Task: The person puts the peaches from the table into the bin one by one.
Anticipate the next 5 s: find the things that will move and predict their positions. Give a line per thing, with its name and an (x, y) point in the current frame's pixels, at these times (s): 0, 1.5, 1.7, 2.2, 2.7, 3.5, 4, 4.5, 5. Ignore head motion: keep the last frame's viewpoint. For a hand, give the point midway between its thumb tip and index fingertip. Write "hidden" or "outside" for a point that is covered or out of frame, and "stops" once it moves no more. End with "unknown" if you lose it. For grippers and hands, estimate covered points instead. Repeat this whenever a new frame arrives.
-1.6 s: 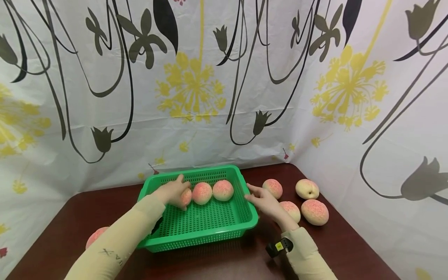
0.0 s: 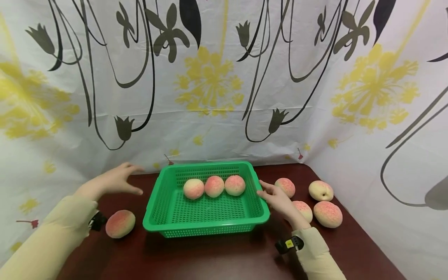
large pink and yellow peach: (120, 223) (121, 224) (121, 224) (117, 219) (114, 210) (121, 182) (137, 175) (155, 176) (172, 184)
left hand: (150, 183) (134, 225) (134, 225) (130, 221) (127, 213) (136, 184) (149, 177) (167, 177) (185, 185)

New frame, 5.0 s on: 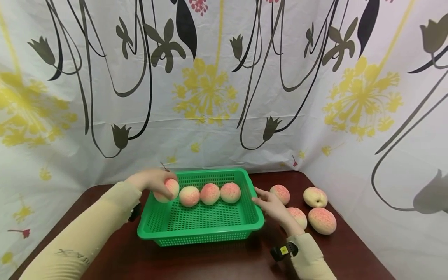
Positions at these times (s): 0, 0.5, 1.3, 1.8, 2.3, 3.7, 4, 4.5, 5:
large pink and yellow peach: (167, 190) (171, 198) (171, 204) (172, 206) stops
left hand: (180, 191) (183, 200) (181, 205) (181, 209) (183, 211) (184, 212) (183, 212) (183, 202) (161, 183)

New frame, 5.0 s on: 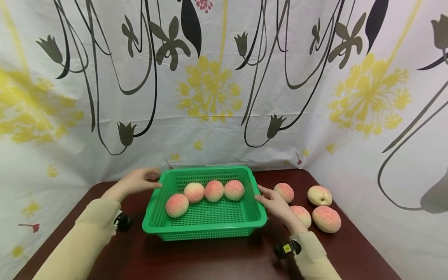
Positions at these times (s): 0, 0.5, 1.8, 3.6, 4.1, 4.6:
left hand: (166, 180) (154, 188) (162, 192) stops

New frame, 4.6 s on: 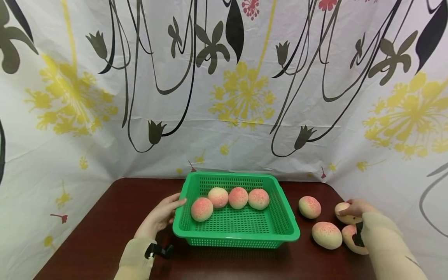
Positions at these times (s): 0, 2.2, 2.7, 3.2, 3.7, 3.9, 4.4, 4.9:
pale yellow peach: (346, 213) (347, 203) (334, 197) (317, 191) (298, 182) (292, 179) (272, 179) (253, 186)
right hand: (346, 210) (348, 197) (335, 192) (317, 186) (298, 177) (292, 175) (272, 174) (253, 183)

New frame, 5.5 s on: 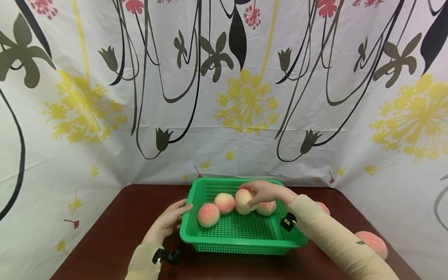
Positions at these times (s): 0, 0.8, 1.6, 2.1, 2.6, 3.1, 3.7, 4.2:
pale yellow peach: (245, 201) (232, 216) (221, 226) (218, 230) (214, 232) (213, 231) (210, 232) (205, 231)
right hand: (245, 198) (232, 215) (221, 226) (218, 230) (216, 231) (218, 230) (213, 229) (210, 226)

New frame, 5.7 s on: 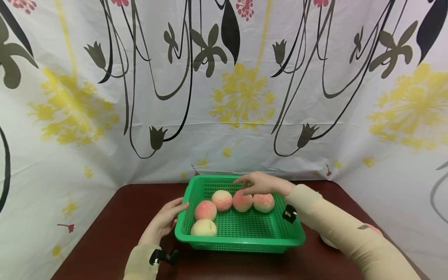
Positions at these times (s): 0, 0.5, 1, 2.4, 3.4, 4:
small pink peach: (316, 206) (316, 206) (316, 206) (317, 207) (305, 195) (301, 188)
right hand: (240, 190) (294, 181) (312, 197) (316, 204) (304, 192) (300, 185)

